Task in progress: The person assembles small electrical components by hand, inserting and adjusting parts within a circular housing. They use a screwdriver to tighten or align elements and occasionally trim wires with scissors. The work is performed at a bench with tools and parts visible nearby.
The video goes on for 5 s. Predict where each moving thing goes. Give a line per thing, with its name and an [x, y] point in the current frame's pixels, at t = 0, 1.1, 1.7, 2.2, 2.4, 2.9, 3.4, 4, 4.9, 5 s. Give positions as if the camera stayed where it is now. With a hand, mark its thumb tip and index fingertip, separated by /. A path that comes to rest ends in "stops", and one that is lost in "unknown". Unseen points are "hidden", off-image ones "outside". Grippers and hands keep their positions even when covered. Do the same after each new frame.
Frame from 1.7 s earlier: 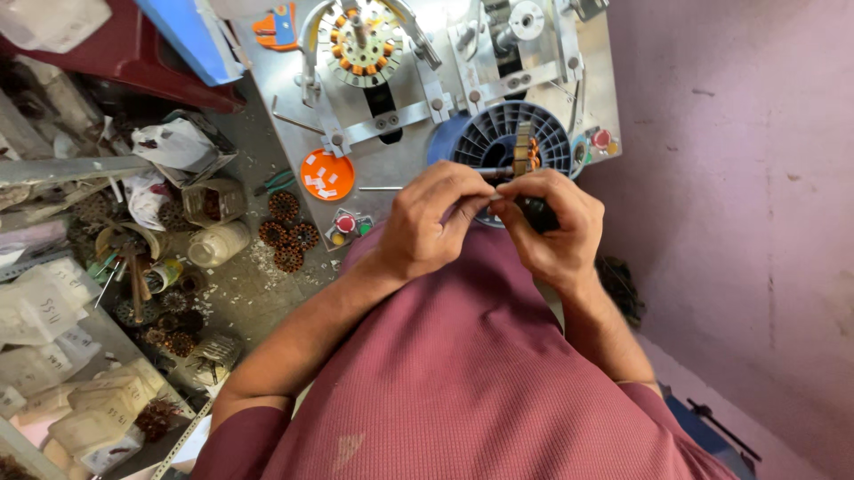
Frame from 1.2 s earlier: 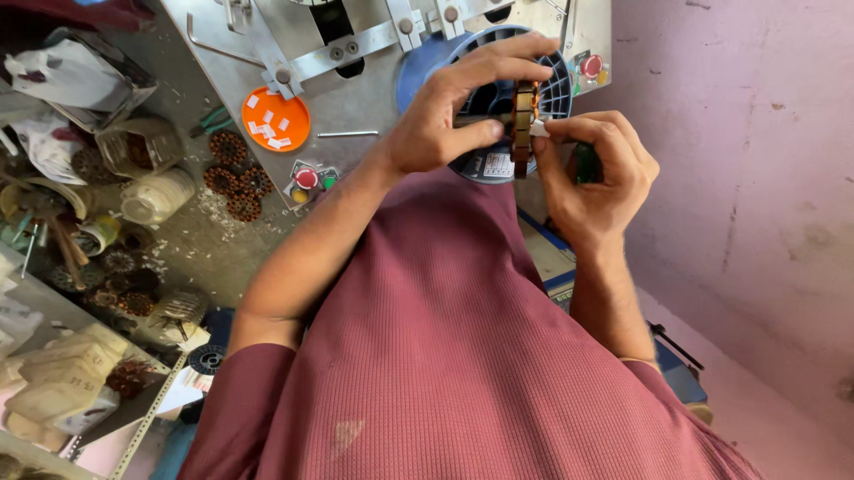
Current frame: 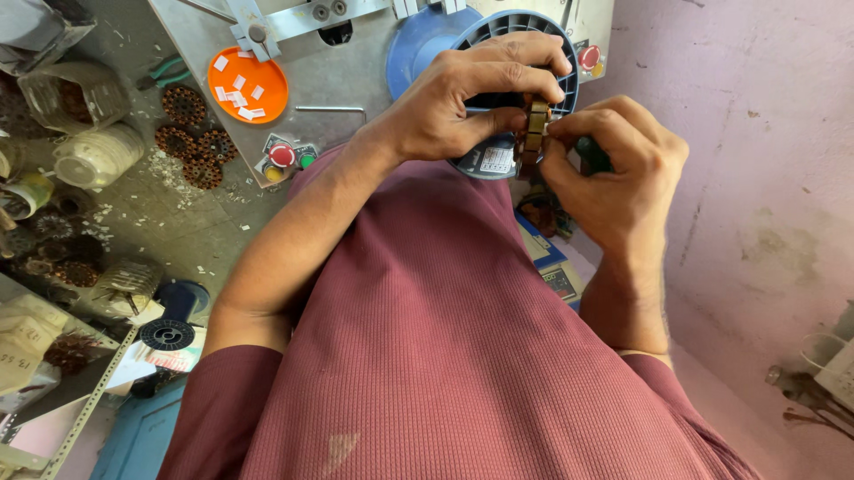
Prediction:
copper-wound stator on a steel shaft: [535, 129] [527, 127] [533, 127] [529, 125] [526, 125] [529, 130] [520, 129] [522, 128] [549, 113] [549, 121]
green-handled screwdriver: [592, 156] [610, 104] [642, 138] [639, 144] [640, 141] [627, 137] [624, 110] [674, 105] [614, 200] [595, 205]
left hand: [530, 125]/[557, 94] [519, 139]/[555, 88] [514, 122]/[545, 93] [515, 125]/[530, 94] [518, 130]/[528, 97] [521, 137]/[537, 100] [519, 149]/[542, 98] [503, 134]/[549, 81] [543, 160]/[579, 68] [536, 135]/[574, 75]
right hand: [561, 137]/[562, 130] [542, 126]/[567, 106] [619, 129]/[719, 114] [596, 137]/[707, 126] [595, 135]/[714, 118] [586, 136]/[684, 122] [578, 124]/[679, 76] [650, 109]/[760, 65] [589, 167]/[685, 224] [575, 168]/[636, 235]

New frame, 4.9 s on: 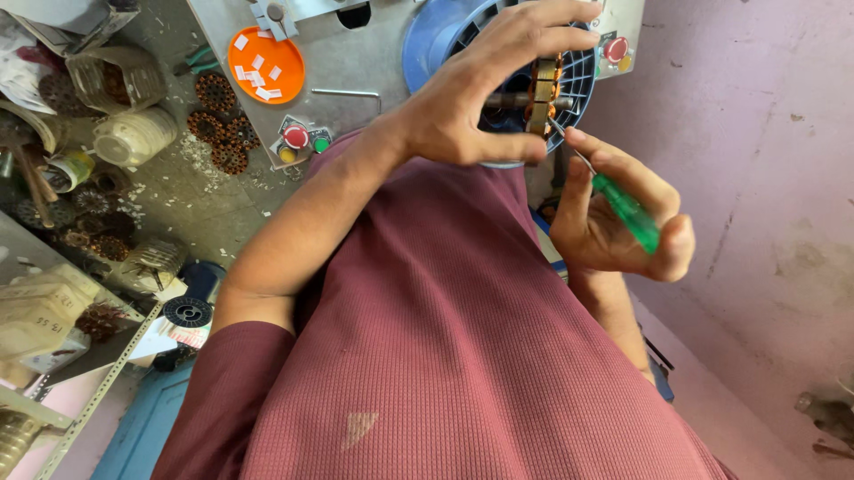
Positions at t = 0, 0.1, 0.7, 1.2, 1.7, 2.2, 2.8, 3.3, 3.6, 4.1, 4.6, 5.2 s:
green-handled screwdriver: [607, 191] [586, 195] [610, 132] [620, 111] [607, 155] [533, 168] [634, 64] [572, 167] [662, 110] [607, 101] [670, 156] [625, 198]
left hand: [539, 149]/[573, 49] [532, 122]/[569, 58] [529, 123]/[553, 77] [526, 100]/[566, 45] [532, 109]/[551, 72] [534, 116]/[553, 79] [527, 114]/[548, 78] [530, 113]/[547, 70] [528, 107]/[549, 62] [525, 106]/[555, 61] [530, 116]/[560, 55] [536, 110]/[562, 48]
right hand: [584, 156]/[678, 215] [570, 157]/[623, 227] [575, 120]/[643, 150] [593, 98]/[677, 103] [579, 129]/[667, 170] [501, 176]/[494, 193] [599, 78]/outside [550, 158]/[571, 178] [609, 98]/[763, 93] [578, 104]/[639, 79] [630, 126]/[772, 179] [618, 148]/[665, 223]

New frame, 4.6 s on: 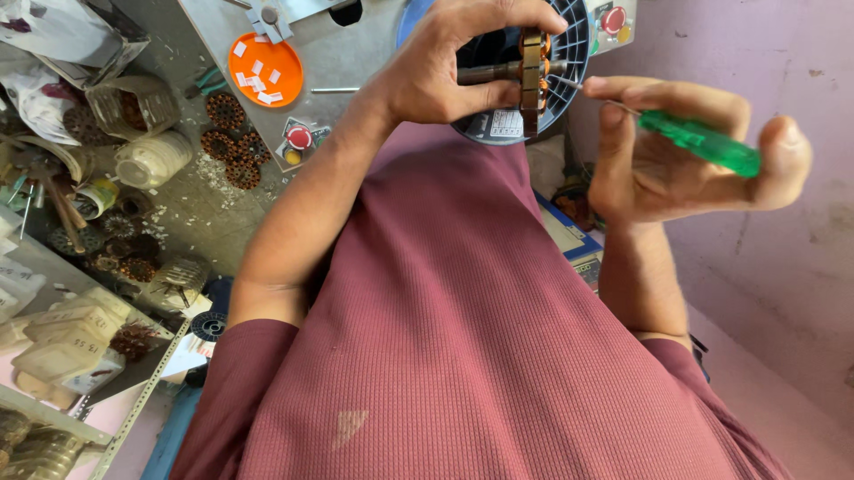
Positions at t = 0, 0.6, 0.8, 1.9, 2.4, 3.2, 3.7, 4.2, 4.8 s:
copper-wound stator on a steel shaft: [532, 77] [533, 74] [527, 69] [558, 49] [524, 96] [524, 96] [524, 96] [524, 96] [534, 116]
green-handled screwdriver: [660, 124] [617, 172] [719, 126] hidden [504, 207] [548, 201] [578, 193] [580, 199] [588, 180]
small white insulation paper piece: hidden hidden hidden hidden [442, 184] [495, 179] [521, 171] [527, 172] [550, 136]
left hand: [521, 97]/[544, 30] [527, 91]/[549, 24] [487, 79]/[486, 8] [257, 65]/[246, 65] [424, 177]/[422, 170] [480, 179]/[477, 174] [507, 181]/[508, 166] [512, 172]/[526, 162] [509, 128]/[559, 81]
right hand: [620, 97]/[766, 137] [609, 121]/[657, 193] [696, 85]/[772, 96] [590, 58]/[570, 60] [463, 184]/[470, 164] [506, 170]/[513, 164] [528, 167]/[540, 157] [537, 169]/[551, 161] [553, 143]/[570, 139]

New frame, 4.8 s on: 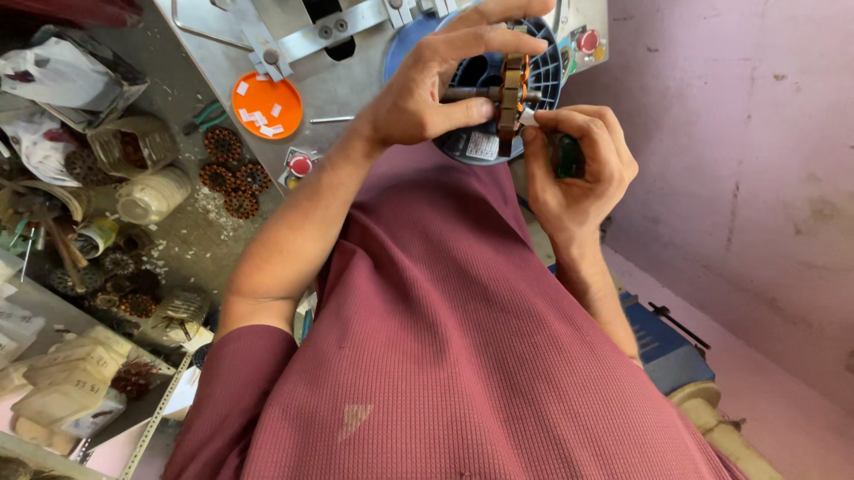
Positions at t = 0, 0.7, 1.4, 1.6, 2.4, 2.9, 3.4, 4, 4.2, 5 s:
copper-wound stator on a steel shaft: [511, 97] [515, 107] [516, 102] [512, 103] [506, 104] [501, 105] [496, 110] [506, 107] stops
green-handled screwdriver: [568, 156] [556, 159] [551, 142] [547, 138] [581, 95] [570, 80] [561, 103] [608, 110] [610, 112] [657, 112]
small white insulation paper piece: [528, 117] [530, 109] [520, 104] [517, 104] hidden hidden hidden hidden hidden hidden
left hand: [489, 112]/[530, 60] [503, 110]/[515, 102] [502, 96]/[509, 93] [498, 95]/[518, 82] unknown
right hand: [533, 124]/[547, 117] [530, 114]/[545, 114] [539, 119]/[529, 107] [538, 120]/[526, 106] [531, 106]/[541, 94] [518, 111]/[541, 92] [514, 122]/[534, 99] [600, 102]/[696, 83] [561, 111]/[682, 100] [618, 108]/[749, 112]

